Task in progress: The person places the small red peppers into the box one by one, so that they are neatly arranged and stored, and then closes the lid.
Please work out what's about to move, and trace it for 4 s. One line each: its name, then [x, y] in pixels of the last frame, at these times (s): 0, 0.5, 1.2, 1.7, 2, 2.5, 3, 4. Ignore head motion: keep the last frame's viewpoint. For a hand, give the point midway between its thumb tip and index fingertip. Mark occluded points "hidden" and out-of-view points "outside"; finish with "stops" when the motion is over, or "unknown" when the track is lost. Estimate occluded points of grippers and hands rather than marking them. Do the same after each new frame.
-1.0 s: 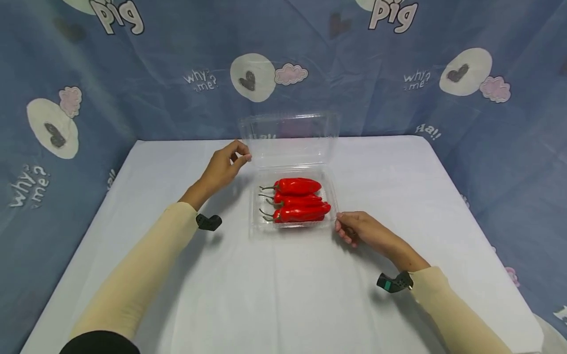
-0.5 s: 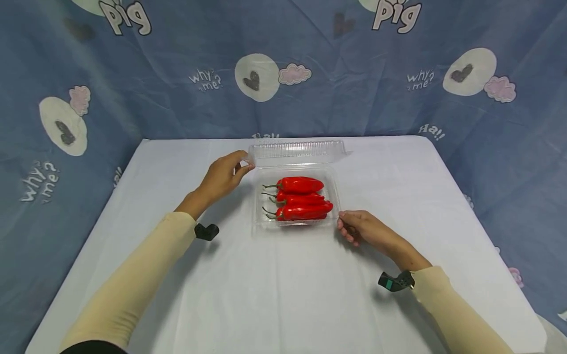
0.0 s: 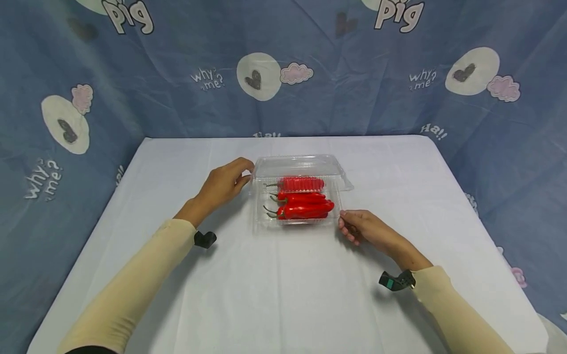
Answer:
clear plastic clamshell box lid: [299, 173] [298, 186] [298, 192] stops
left hand: [245, 174] [246, 182] [243, 183] [243, 185] [240, 189] [245, 218] [254, 224] [253, 228]

